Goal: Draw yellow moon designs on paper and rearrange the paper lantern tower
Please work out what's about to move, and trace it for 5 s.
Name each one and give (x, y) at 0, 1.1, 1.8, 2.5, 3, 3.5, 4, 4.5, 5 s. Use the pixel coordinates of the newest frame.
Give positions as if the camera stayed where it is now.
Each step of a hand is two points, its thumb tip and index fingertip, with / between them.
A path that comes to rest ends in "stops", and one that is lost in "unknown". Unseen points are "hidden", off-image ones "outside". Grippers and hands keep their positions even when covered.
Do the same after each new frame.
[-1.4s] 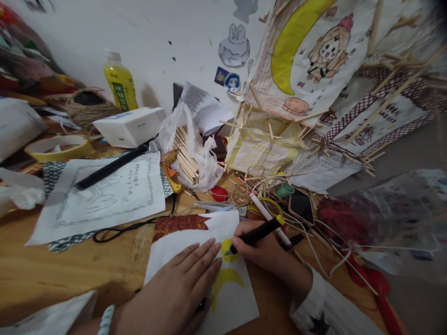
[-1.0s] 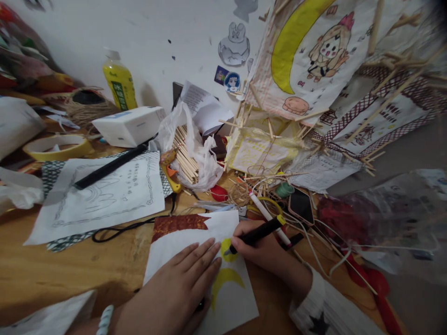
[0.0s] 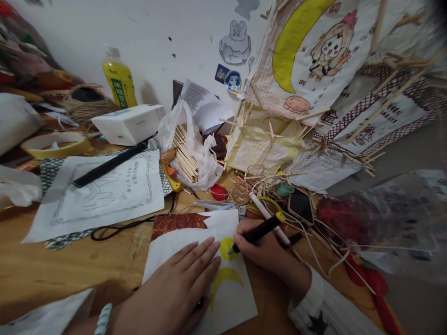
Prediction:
black marker with yellow end: (258, 233) (259, 233) (253, 233) (258, 229) (267, 235) (267, 247) (252, 241) (250, 248) (245, 251)
white paper with yellow moons and a brown corner: (199, 275) (199, 275) (199, 275) (198, 280) (200, 280) (180, 286) (166, 287) (165, 294) (164, 300)
black marker cap: (199, 303) (199, 303) (198, 297) (195, 281) hidden hidden hidden (173, 303) (171, 304)
left hand: (197, 290)/(225, 260) (200, 290)/(225, 260) (196, 290)/(225, 264) (206, 273)/(220, 251) (193, 237)/(196, 243) (169, 230)/(179, 234) (182, 297)/(197, 285) (177, 300)/(207, 272) (176, 302)/(208, 275)
right hand: (234, 237)/(242, 248) (234, 237)/(242, 248) (230, 237)/(234, 245) (238, 228)/(243, 237) (244, 220)/(242, 223) (238, 228)/(234, 216) (232, 230)/(224, 230) (218, 241)/(224, 255) (216, 245)/(220, 257)

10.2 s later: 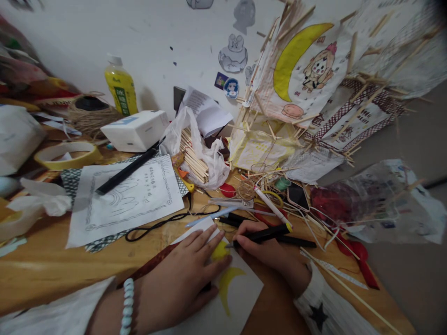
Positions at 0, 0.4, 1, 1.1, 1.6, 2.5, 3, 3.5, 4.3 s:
black marker with yellow end: (261, 236) (261, 236) (261, 234) (261, 234) (262, 234) (261, 232) (259, 233) (257, 230) (274, 228)
black marker cap: (206, 287) (206, 287) (206, 287) (206, 287) (207, 287) (206, 285) (205, 284) (200, 248) hidden
left hand: (210, 284)/(233, 260) (211, 285)/(234, 260) (211, 283)/(233, 260) (210, 285)/(233, 260) (209, 284)/(233, 259) (211, 283)/(234, 260) (212, 283)/(234, 260) (214, 250)/(219, 234) (204, 221)/(211, 217)
right hand: (234, 238)/(238, 245) (236, 237)/(238, 245) (235, 235)/(240, 243) (236, 235)/(239, 244) (237, 235)/(240, 243) (237, 235)/(238, 243) (238, 234)/(241, 242) (239, 230)/(241, 237) (244, 222)/(246, 223)

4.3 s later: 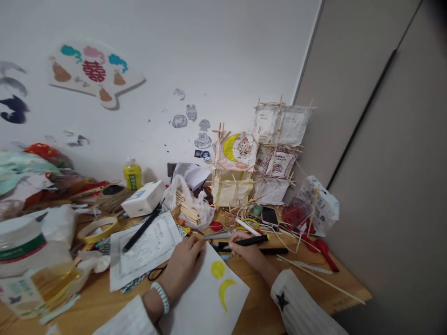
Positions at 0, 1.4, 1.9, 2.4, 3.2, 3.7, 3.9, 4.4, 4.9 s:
black marker with yellow end: (249, 242) (241, 250) stops
left hand: (202, 250)/(207, 247) (209, 289)/(225, 278) stops
right hand: (228, 243)/(231, 244) (227, 257)/(229, 260) (227, 258)/(230, 261) (227, 258)/(230, 261) (226, 258)/(227, 261) (226, 260)/(229, 264) stops

